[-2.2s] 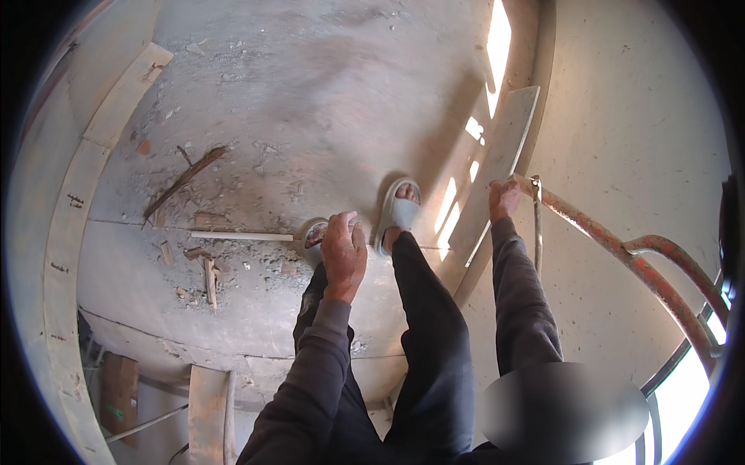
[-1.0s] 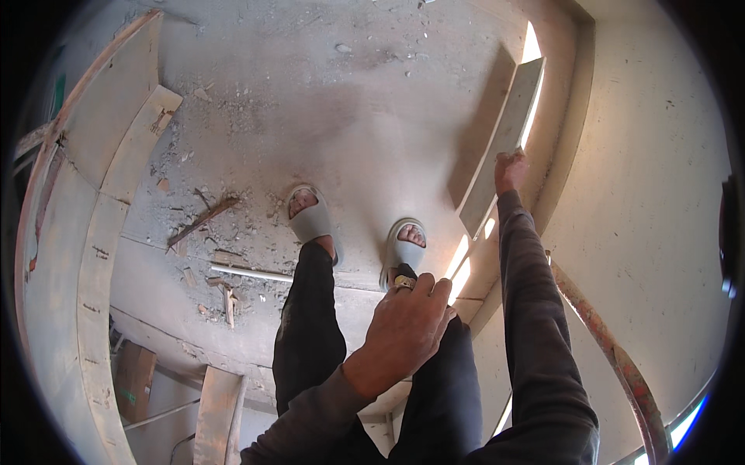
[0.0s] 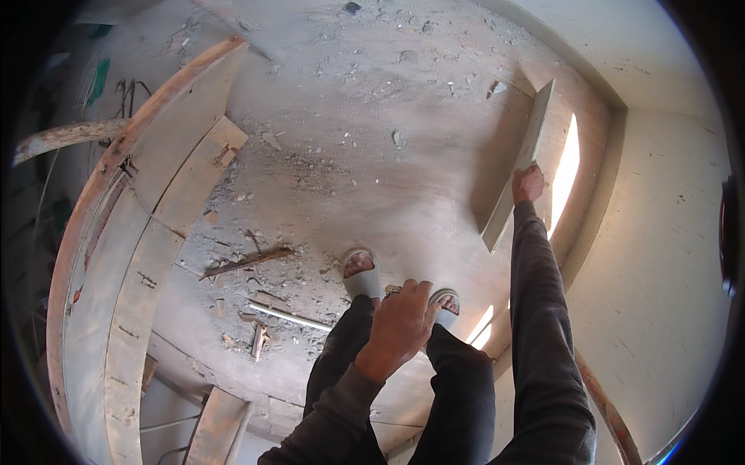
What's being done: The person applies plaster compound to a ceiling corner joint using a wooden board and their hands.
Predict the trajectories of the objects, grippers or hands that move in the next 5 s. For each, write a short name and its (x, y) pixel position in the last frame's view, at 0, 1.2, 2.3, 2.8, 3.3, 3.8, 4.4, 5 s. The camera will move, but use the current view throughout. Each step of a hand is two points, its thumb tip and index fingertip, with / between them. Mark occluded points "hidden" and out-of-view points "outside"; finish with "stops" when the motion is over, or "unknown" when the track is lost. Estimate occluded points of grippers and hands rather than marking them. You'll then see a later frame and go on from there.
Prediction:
long gray rectangular board: (521, 165) (411, 188) (538, 209) (546, 183) (508, 128) (497, 98) (500, 85) (532, 109)
left hand: (436, 306)/(426, 288) (417, 274)/(408, 259) (501, 310)/(494, 280) (495, 225)/(490, 204) (477, 146)/(466, 127) (466, 136)/(453, 123) (479, 133)/(468, 120) (479, 139)/(466, 129)
right hand: (520, 167)/(523, 168) (429, 201)/(427, 186) (539, 222)/(541, 225) (543, 192)/(546, 197) (505, 133)/(503, 139) (498, 110)/(501, 111) (502, 98)/(501, 101) (546, 108)/(548, 108)

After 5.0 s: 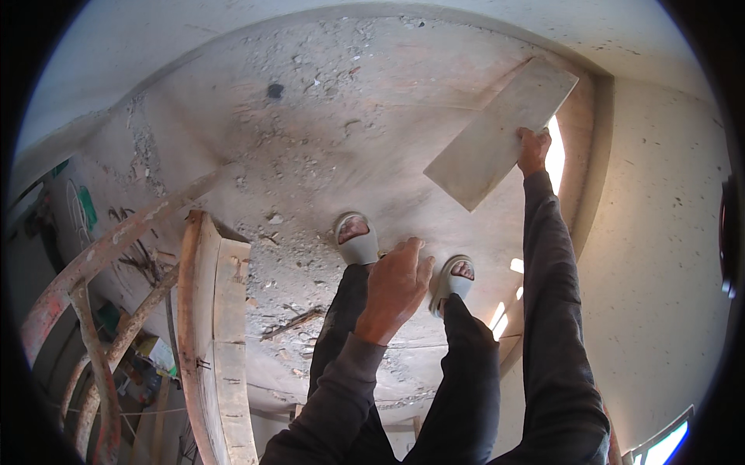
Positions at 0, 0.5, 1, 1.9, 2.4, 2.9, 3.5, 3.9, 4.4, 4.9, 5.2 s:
long gray rectangular board: (502, 131) (405, 128) (501, 147) (382, 122) (464, 131) (426, 126) (348, 123) (453, 132) (384, 128) (456, 117) (374, 120)
left hand: (431, 262)/(420, 246) (436, 274)/(427, 261) (444, 271)/(433, 257) (439, 262)/(425, 254) (444, 263)/(431, 258) (438, 279)/(427, 271) (442, 289)/(433, 288) (446, 292)/(435, 286) (442, 291)/(430, 286) (448, 292)/(437, 287) (448, 293)/(440, 288)
right hand: (517, 127)/(520, 122) (426, 119)/(428, 109) (523, 150)/(520, 146) (396, 91)/(401, 92) (486, 133)/(490, 123) (435, 138)/(444, 124) (362, 125)/(367, 111) (460, 138)/(465, 127) (406, 140)/(413, 113) (482, 111)/(491, 103) (395, 110)/(408, 93)

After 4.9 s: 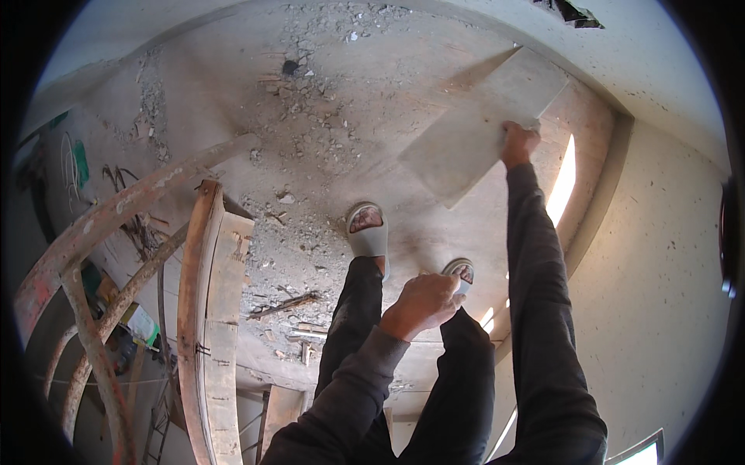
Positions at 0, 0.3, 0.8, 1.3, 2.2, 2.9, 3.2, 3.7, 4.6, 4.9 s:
long gray rectangular board: (485, 126) (407, 114) (428, 124) (414, 120) (498, 95) (446, 86) (462, 91) (405, 78) (469, 54) (445, 53)
left hand: (464, 297)/(453, 290) (464, 297)/(456, 291) (464, 300)/(452, 292) (467, 295)/(458, 286) (428, 262)/(416, 245) (420, 248)/(409, 232) (417, 249)/(405, 232) (418, 239)/(407, 225) (428, 236)/(417, 222) (429, 235)/(419, 221)
right hand: (512, 125)/(521, 119) (431, 108)/(446, 94) (446, 118)/(460, 96) (436, 112)/(433, 94) (519, 79)/(522, 82) (471, 65)/(478, 69) (482, 70)/(488, 73) (420, 55)/(425, 51) (487, 64)/(484, 49) (461, 61)/(456, 55)

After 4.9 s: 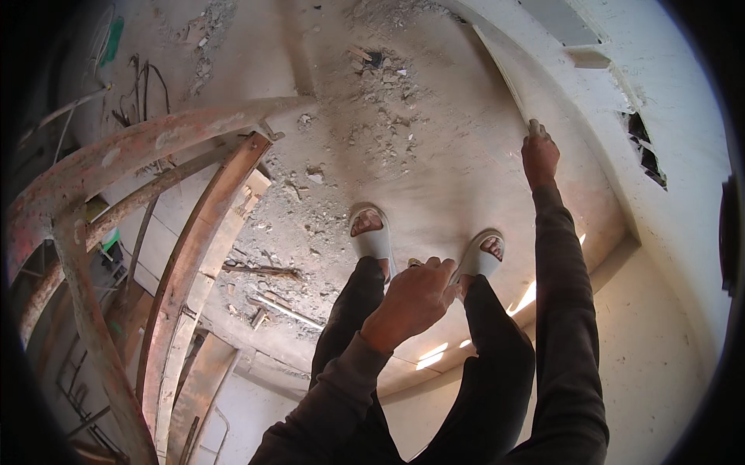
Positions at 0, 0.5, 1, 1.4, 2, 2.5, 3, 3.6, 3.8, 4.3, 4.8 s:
long gray rectangular board: (524, 122) (531, 118) (515, 85) (405, 37) (411, 65) (468, 182) (424, 80) (489, 170) (477, 162) (375, 102) (444, 129)
left hand: (457, 288)/(450, 269) (442, 285)/(435, 266) (441, 287)/(435, 265) (437, 281)/(430, 259) (439, 281)/(432, 261) (447, 291)/(441, 272) (444, 286)/(436, 267) (436, 280)/(426, 264) (430, 274)/(421, 255) (389, 247)/(380, 229) (407, 252)/(397, 233)
right hand: (533, 136)/(532, 129) (537, 135)/(538, 120) (517, 93)/(516, 78) (416, 47)/(417, 45) (429, 70)/(431, 70) (482, 179)/(476, 167) (443, 83)/(440, 71) (493, 171)/(500, 162) (473, 171)/(479, 166) (379, 78)/(387, 77) (465, 130)/(455, 114)

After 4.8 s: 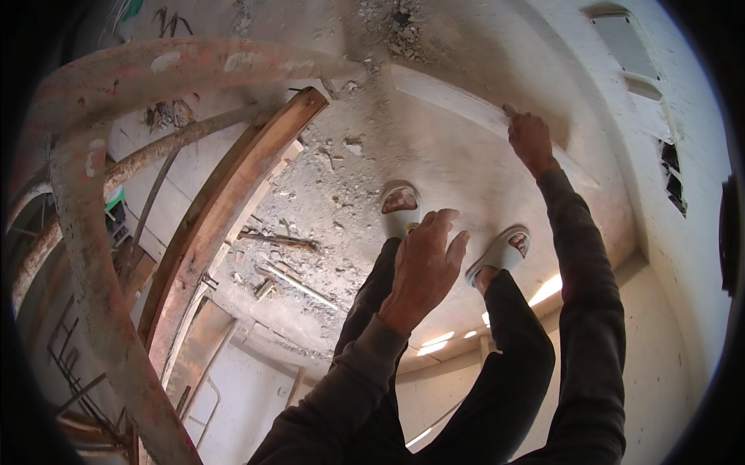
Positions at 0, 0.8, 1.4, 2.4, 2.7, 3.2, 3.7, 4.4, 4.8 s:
long gray rectangular board: (495, 120) (502, 145) (468, 99) (485, 139) (416, 76) (497, 147) (436, 97) (461, 73) (502, 129)
left hand: (463, 236)/(455, 215) (465, 232)/(455, 212) (462, 228)/(451, 207) (458, 224)/(446, 204) (447, 215)/(435, 198) (457, 224)/(445, 206) (454, 223)/(443, 205) (458, 220)/(448, 200) (461, 223)/(450, 204)
right hand: (515, 125)/(507, 108) (524, 142)/(531, 131) (486, 79)/(490, 66) (506, 121)/(510, 113) (426, 44)/(438, 40) (519, 132)/(523, 128) (452, 64)/(457, 61) (476, 44)/(482, 43) (519, 104)/(520, 102)

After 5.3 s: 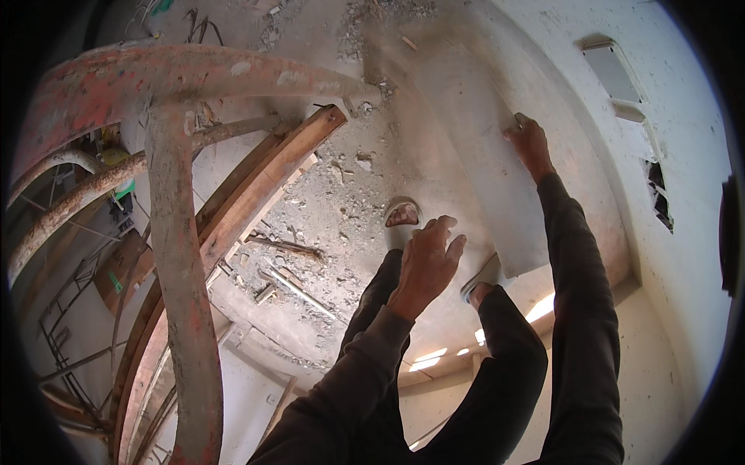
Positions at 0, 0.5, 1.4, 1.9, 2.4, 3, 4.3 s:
long gray rectangular board: (487, 151) (461, 150) (447, 132) (516, 183) (555, 284) (555, 266) (556, 258)
left hand: (463, 237)/(453, 223) (457, 239)/(447, 223) (465, 232)/(455, 216) (458, 245)/(450, 231) (412, 277)/(408, 262) (362, 352)/(358, 344) (388, 371)/(385, 361)
right hand: (507, 133)/(510, 127) (477, 128)/(486, 123) (465, 107)/(472, 107) (536, 176)/(547, 168) (567, 295)/(574, 284) (569, 271)/(567, 252) (572, 259)/(569, 249)

